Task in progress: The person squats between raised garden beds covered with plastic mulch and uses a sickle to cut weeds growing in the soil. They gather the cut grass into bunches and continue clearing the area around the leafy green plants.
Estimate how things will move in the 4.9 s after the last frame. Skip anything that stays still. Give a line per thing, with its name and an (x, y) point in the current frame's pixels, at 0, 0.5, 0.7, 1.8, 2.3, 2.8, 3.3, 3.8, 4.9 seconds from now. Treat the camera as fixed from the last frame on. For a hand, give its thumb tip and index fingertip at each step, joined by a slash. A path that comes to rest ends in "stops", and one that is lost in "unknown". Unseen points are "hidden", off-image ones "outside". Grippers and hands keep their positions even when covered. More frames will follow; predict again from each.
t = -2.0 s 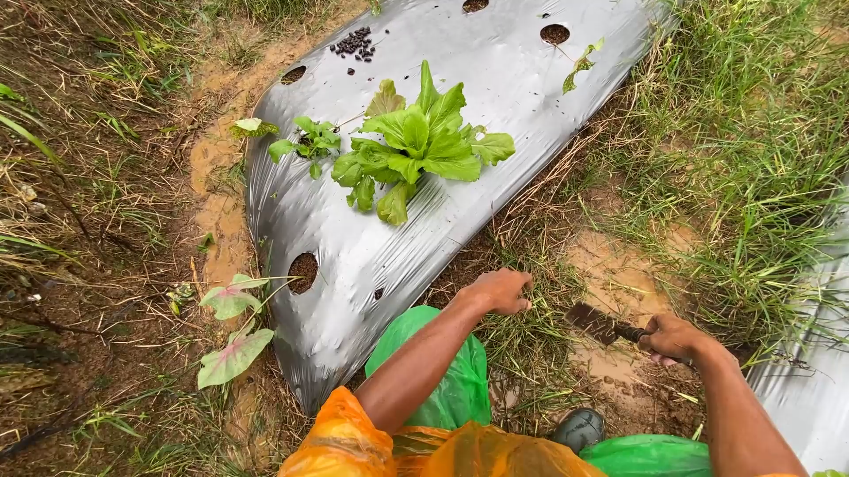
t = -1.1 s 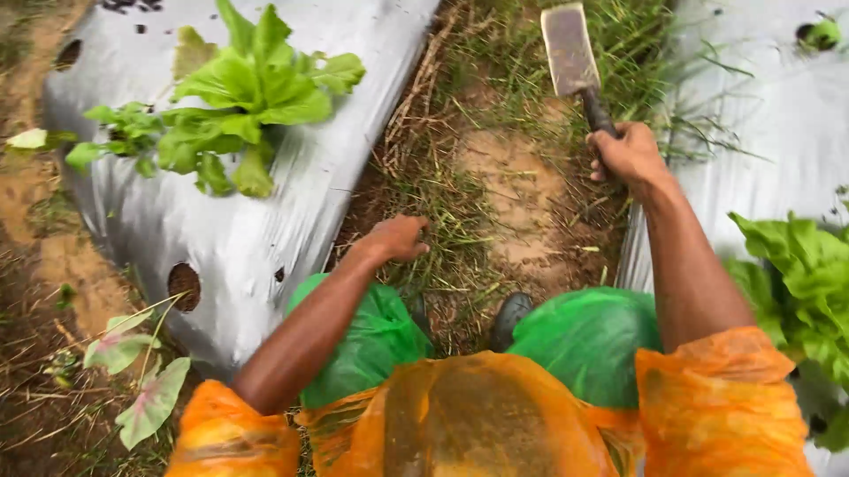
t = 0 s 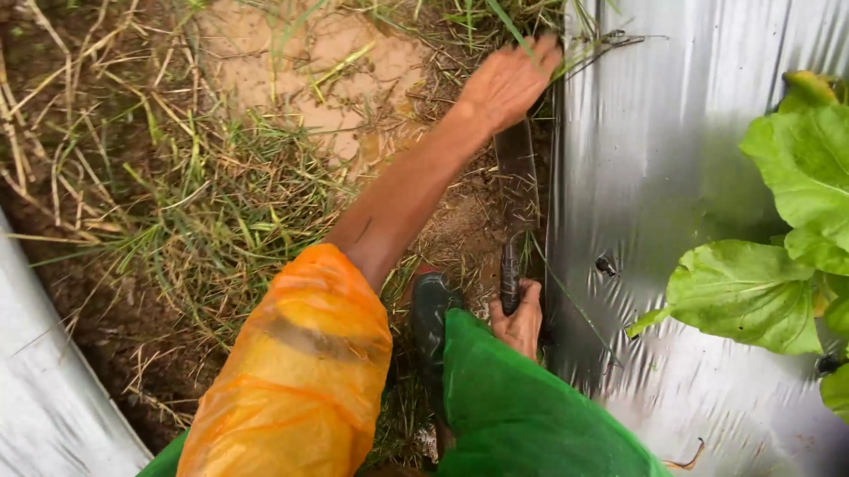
broad-bladed sickle with black handle: (515, 223) (514, 167) (517, 174) (475, 88) (479, 56) (473, 18) (446, 50) (429, 67) outside
bunch of long green grass: hidden hidden hidden hidden hidden hidden (361, 21) (337, 33) (198, 247)
left hand: (514, 66)/(547, 52) (457, 35)/(467, 20) (464, 63)/(471, 50) unknown
right hand: (498, 301)/(515, 287) (496, 243)/(513, 236) (496, 245)/(511, 236) (459, 149)/(472, 136) (455, 114)/(472, 104) (455, 82)/(468, 65) (440, 118)/(444, 108) (426, 127)/(426, 116) (492, 46)/(508, 41)

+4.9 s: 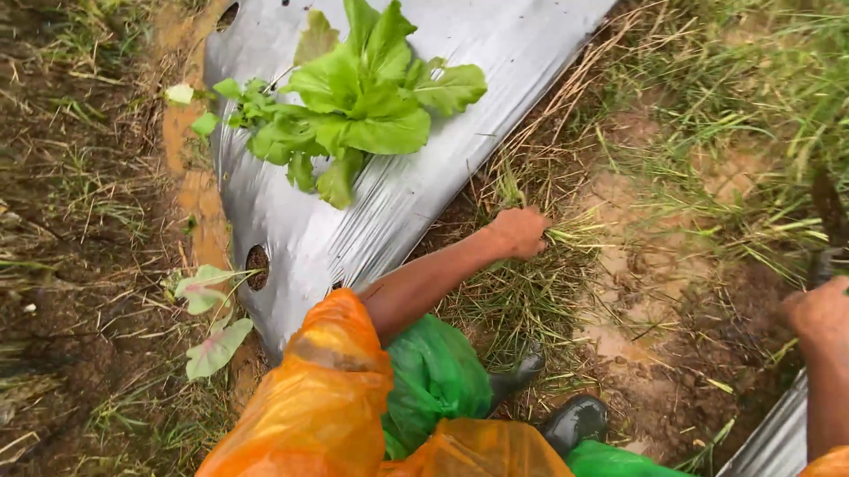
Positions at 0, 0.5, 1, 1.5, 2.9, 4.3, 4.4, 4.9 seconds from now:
broad-bladed sickle with black handle: (833, 238) (784, 268) (640, 282) (717, 315) (710, 151) (694, 180) stops
bunch of long green grass: (547, 233) (550, 238) (531, 237) (584, 270) (557, 178) (576, 204) stops
left hand: (540, 245)/(546, 239) (531, 241)/(530, 245) (503, 233)/(505, 235) (576, 264)/(603, 213) (558, 234)/(555, 198) (577, 255)/(564, 205) stops
right hand: (786, 302)/(803, 309) (767, 314)/(799, 318) (663, 344)/(669, 328) (693, 364)/(693, 361) (614, 204)/(640, 218) (624, 241)/(639, 245) stops

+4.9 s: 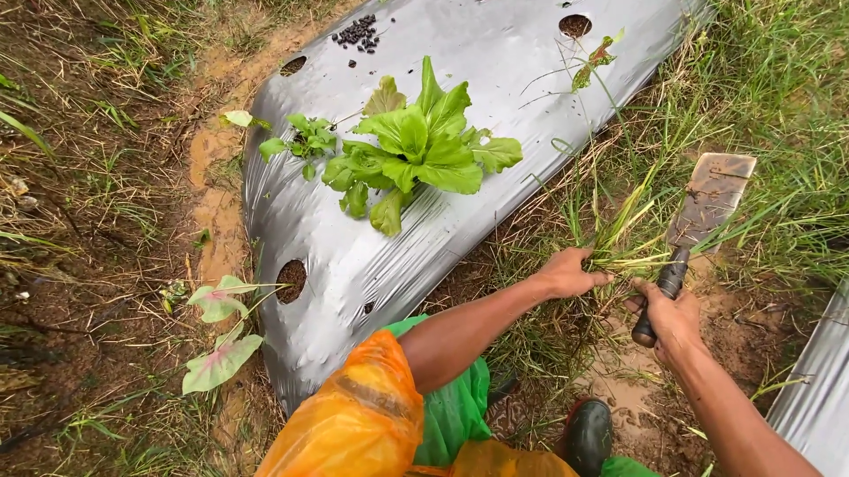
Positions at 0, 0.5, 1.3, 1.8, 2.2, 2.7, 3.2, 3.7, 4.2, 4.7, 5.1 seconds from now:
broad-bladed sickle with black handle: (687, 240) (687, 242) (689, 246) (750, 259) (730, 251) (642, 273) (683, 254) (669, 252) (709, 256) (774, 268) (731, 250)
bunch of long green grass: (609, 245) (611, 247) (615, 249) (568, 204) (558, 192) (559, 192) (605, 211) (623, 222) (608, 245) (653, 259) (635, 240)
left hand: (615, 280)/(595, 248) (614, 282)/(595, 250) (612, 288)/(594, 259) (586, 242)/(565, 232) (568, 228)/(538, 216) (562, 222)/(537, 200) (624, 248)/(583, 231) (638, 265)/(606, 244) (595, 279)/(584, 247) (612, 298)/(598, 253) (670, 348)/(711, 252)
right hand: (638, 281)/(645, 287) (639, 284)/(652, 288) (639, 286)/(649, 295) (685, 299)/(693, 303) (686, 314)/(703, 303) (645, 325)/(642, 328) (650, 291)/(658, 294) (628, 293)/(643, 295) (664, 298)/(678, 305) (724, 297)/(727, 311) (710, 294)/(714, 306)

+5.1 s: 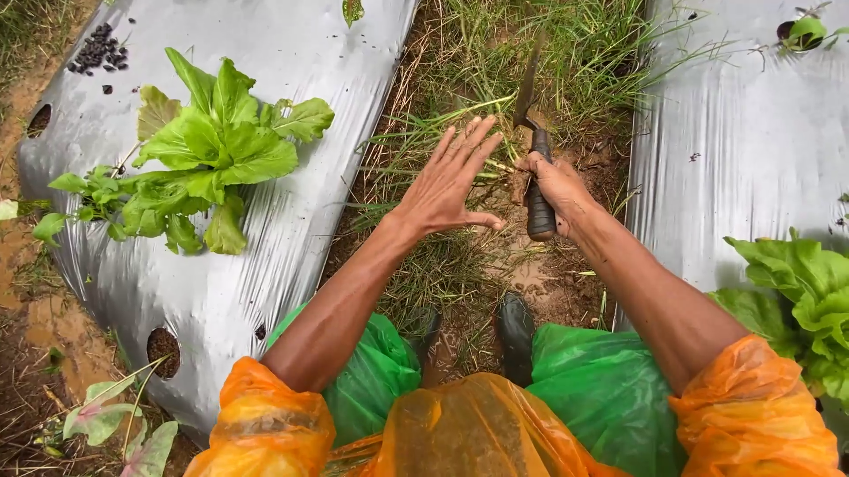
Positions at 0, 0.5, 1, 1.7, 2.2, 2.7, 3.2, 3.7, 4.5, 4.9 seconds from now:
broad-bladed sickle with black handle: (523, 121) (509, 134) (531, 117) (522, 112) (504, 116) (509, 109) (506, 121) (514, 124) stops
bunch of long green grass: (451, 148) (455, 188) (453, 214) (471, 248) (464, 250) (469, 252) (451, 245) (450, 240) (435, 238) (435, 239)
left hand: (512, 229)/(503, 131) (486, 211)/(488, 163) (455, 196)/(468, 134) (507, 200)/(494, 191) (484, 194)/(480, 194) (480, 191)/(472, 196) (462, 182)/(455, 190) (461, 177)/(460, 188) (446, 161)/(448, 169) (448, 177)/(435, 170)
right hand: (523, 167)/(535, 174) (510, 171)/(517, 178) (515, 163)/(520, 164) (489, 162)/(502, 169) (476, 163)/(493, 168) (490, 162)/(503, 168) (493, 171)/(509, 172) (494, 176)/(512, 172) stops

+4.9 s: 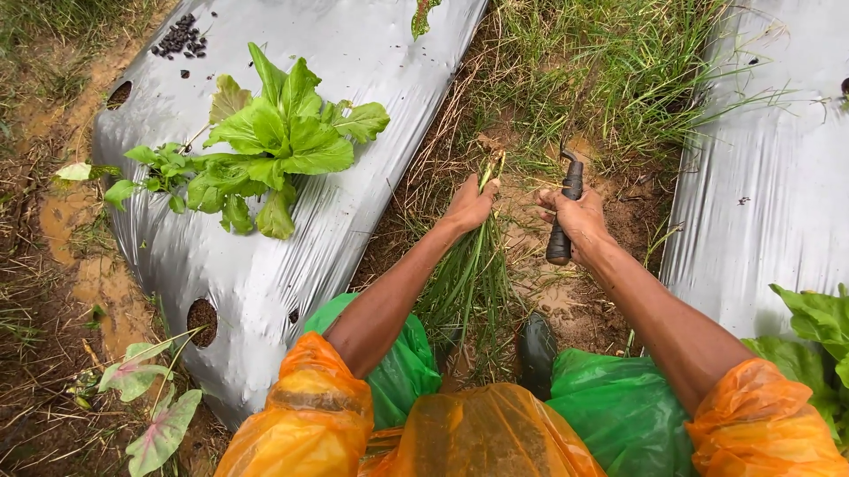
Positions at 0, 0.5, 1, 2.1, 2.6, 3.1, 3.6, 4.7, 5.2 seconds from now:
left hand: (492, 187)/(479, 179) (511, 200)/(489, 187) (494, 198)/(482, 183) (496, 197)/(487, 180) (499, 195)/(487, 181) (498, 197)/(488, 181) (503, 205)/(489, 190) (492, 206)/(486, 188) (493, 206)/(487, 188)

